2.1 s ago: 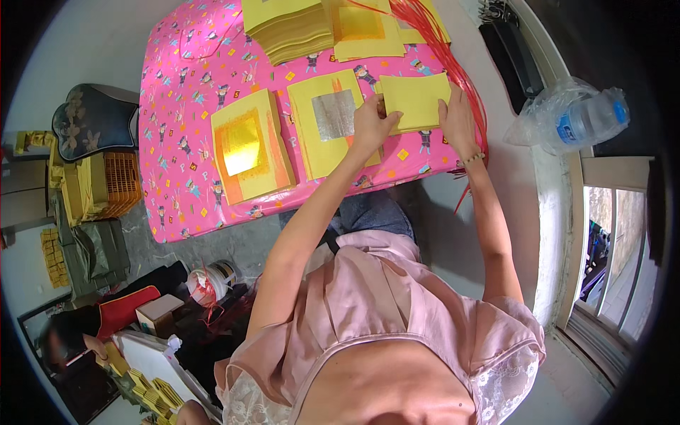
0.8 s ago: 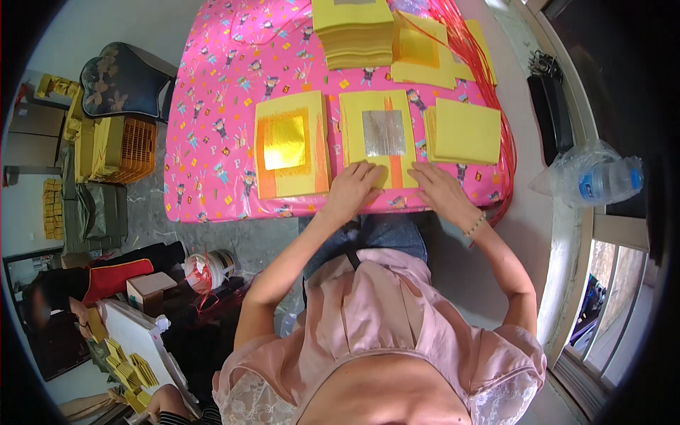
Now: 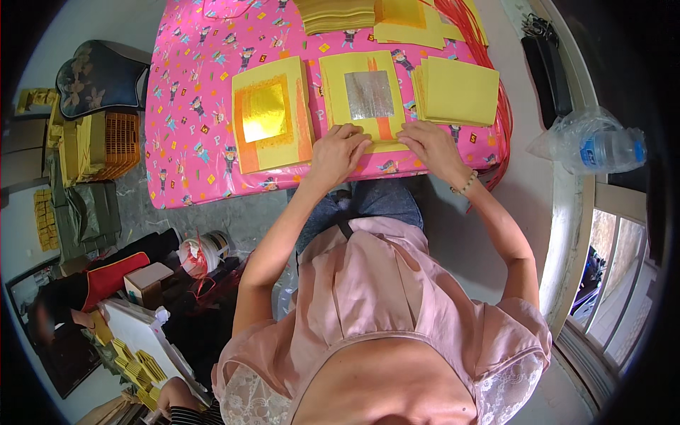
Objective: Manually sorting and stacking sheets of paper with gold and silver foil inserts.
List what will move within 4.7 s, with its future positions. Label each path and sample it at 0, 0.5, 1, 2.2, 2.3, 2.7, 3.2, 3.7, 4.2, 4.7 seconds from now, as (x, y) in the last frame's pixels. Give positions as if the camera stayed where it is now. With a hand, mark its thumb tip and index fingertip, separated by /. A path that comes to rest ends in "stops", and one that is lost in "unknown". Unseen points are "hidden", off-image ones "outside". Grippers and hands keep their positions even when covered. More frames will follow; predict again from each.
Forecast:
yellow silver-foil paper bundle: (363, 99) (363, 98) (362, 94) (361, 75) stops
left hand: (366, 143)/(366, 139) (366, 142)/(366, 138) (364, 137)/(363, 128) (384, 114)/(375, 82) (384, 114)/(374, 82) (385, 115)/(374, 84) (388, 117)/(372, 85) (389, 119)/(372, 87) (383, 119)/(370, 87) (379, 119)/(363, 86)
right hand: (404, 141)/(405, 135) (405, 141)/(405, 137) (387, 138)/(386, 124) (366, 56)/(360, 52) (364, 56)/(359, 52) (360, 60)/(356, 54) (361, 61)/(357, 53) (363, 54)/(357, 42) (384, 114)/(381, 100) (385, 114)/(384, 95)

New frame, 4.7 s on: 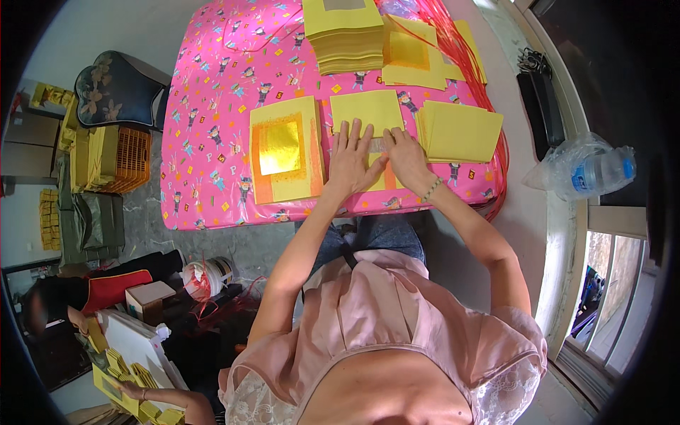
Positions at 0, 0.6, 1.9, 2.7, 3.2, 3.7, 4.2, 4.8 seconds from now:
yellow silver-foil paper bundle: (367, 114) (367, 113) (370, 105) (435, 187) (455, 132) (450, 131) (445, 129) (452, 126)
thin stack of silver-foil sheets with orange stripe: (380, 172) (380, 172) (380, 172) (380, 172) (380, 172) (380, 172) (380, 172) (367, 145)
left hand: (384, 158)/(370, 126) (382, 163)/(374, 128) (347, 106)/(321, 96) (400, 203)/(397, 175) (433, 140)/(422, 127) (431, 138)/(416, 129) (432, 139)/(418, 128) (376, 154)/(345, 129)
right hand: (390, 153)/(389, 134) (385, 160)/(383, 136) (379, 128)/(380, 126) (457, 188)/(475, 167) (473, 128)/(485, 114) (470, 127)/(482, 113) (447, 131)/(453, 108) (453, 127)/(452, 109)

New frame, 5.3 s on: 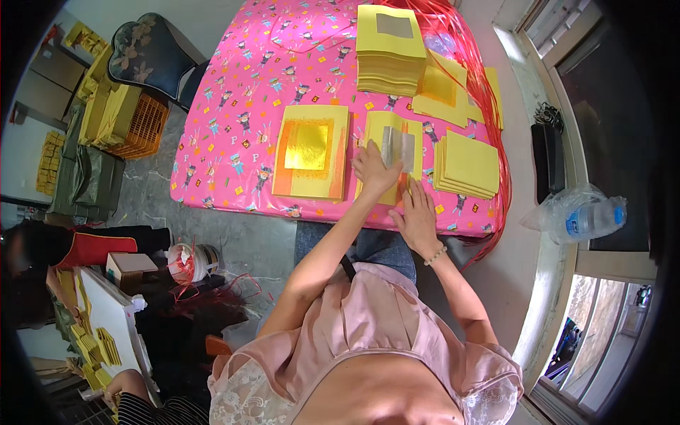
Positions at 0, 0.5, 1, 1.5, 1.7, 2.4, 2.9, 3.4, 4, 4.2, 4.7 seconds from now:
thin stack of silver-foil sheets with orange stripe: (391, 155) (396, 150) (318, 149) stops
tall stack of yellow silver-foil paper: (390, 48) (390, 48) (390, 48) (390, 48) (390, 48) (390, 48) (391, 47) (396, 47) (394, 63) (394, 75) (399, 112)
left hand: (402, 166)/(368, 140) (400, 158)/(378, 136) (316, 154)/(299, 132) (296, 156)/(270, 133) (297, 145)/(274, 123) (339, 71)/(345, 80) (354, 55)/(360, 82) (360, 60)/(367, 78) (361, 68)/(375, 81) (357, 83)/(377, 91) (357, 130)/(375, 132)
right hand: (393, 212)/(406, 187) (393, 211)/(406, 185) (411, 190)/(420, 166) (434, 123)/(437, 103) (438, 122)/(431, 98) (431, 59)/(432, 68) (413, 47)/(410, 55) (417, 48)/(413, 56) (417, 66)/(411, 73) (418, 78)/(410, 86) (430, 115)/(424, 119)

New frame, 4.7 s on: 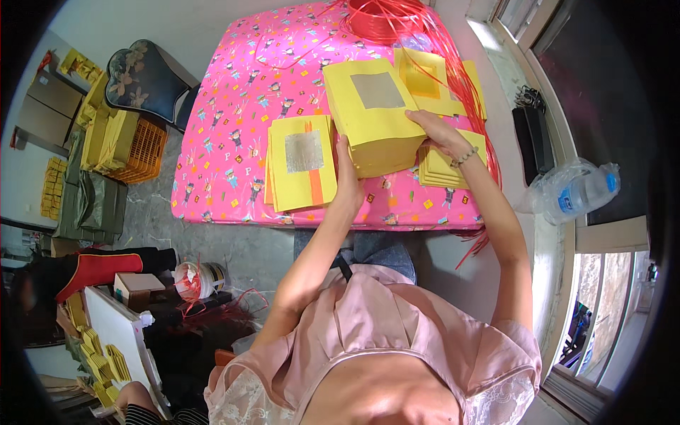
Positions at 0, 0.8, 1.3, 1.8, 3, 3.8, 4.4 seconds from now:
thin stack of silver-foil sheets with orange stripe: (303, 161) (303, 161) (303, 161) (303, 161) (301, 162) (280, 156) (357, 94)
tall stack of yellow silver-foil paper: (375, 114) (376, 134) (378, 132) (380, 132) (379, 166) stops
left hand: (338, 136)/(358, 137) (341, 175)/(357, 165) (326, 120)/(357, 125) (336, 111)/(362, 118) (298, 213)/(287, 189) (267, 194)/(266, 173) (345, 140)/(354, 122)
right hand: (407, 113)/(403, 118) (415, 134)/(409, 138) (426, 107)/(398, 125) (420, 120)/(398, 127) (346, 205)/(330, 187) (302, 184)/(286, 173) (409, 134)/(404, 124)

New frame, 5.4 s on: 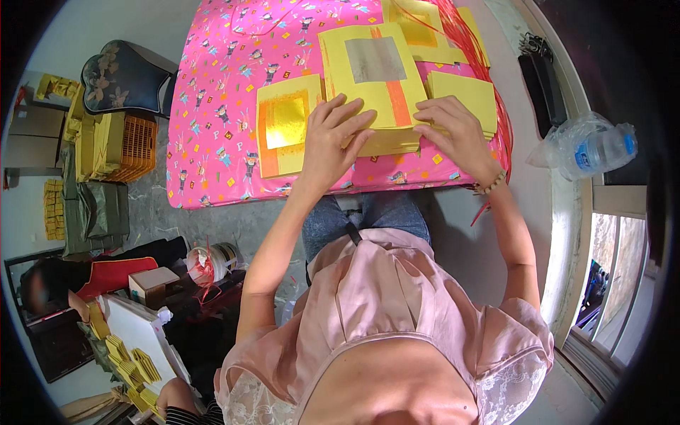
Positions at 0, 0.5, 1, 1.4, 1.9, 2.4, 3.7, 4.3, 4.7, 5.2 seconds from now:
thin stack of silver-foil sheets with orange stripe: (372, 76) (374, 76) (328, 47) stops
yellow silver-foil paper bundle: hidden (372, 74) (358, 41) (362, 51) (355, 50) (358, 52) (396, 78) (404, 84) stops
left hand: (368, 133)/(370, 115) (371, 133)/(370, 112) (333, 81)/(339, 56) (312, 74)/(312, 69) (314, 77)/(306, 68) (318, 75)/(302, 65) (383, 62)/(378, 58) (382, 64)/(386, 63) (385, 69)/(391, 62) (386, 72)/(391, 61)
right hand: (421, 128)/(424, 116) (422, 119)/(425, 111) (418, 60)/(419, 41) (438, 19)/(421, 17) (434, 31)/(423, 23) (436, 31)/(427, 22) (421, 65)/(411, 56) (425, 79)/(413, 69) (426, 83)/(415, 68) unknown

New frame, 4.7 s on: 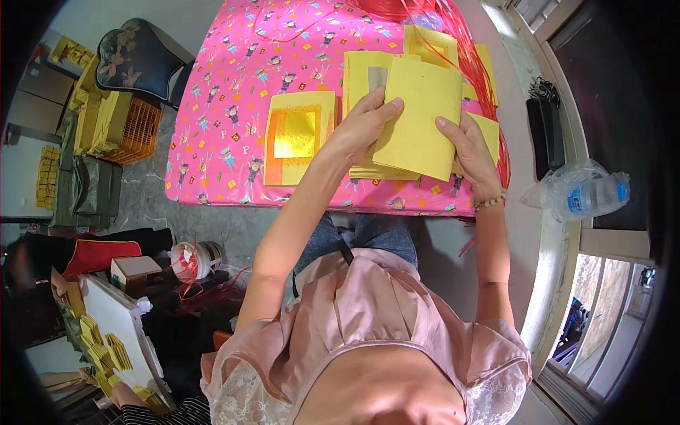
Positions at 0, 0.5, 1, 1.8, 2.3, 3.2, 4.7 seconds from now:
yellow silver-foil paper bundle: (419, 117) (420, 117) (433, 132) (448, 172) (453, 206) (444, 205) (460, 137)
left hand: (404, 98)/(409, 92) (404, 101)/(409, 91) (410, 116)/(413, 102) (426, 155)/(426, 146) (438, 186)/(439, 176) (434, 185)/(441, 173) (441, 216)/(453, 200)

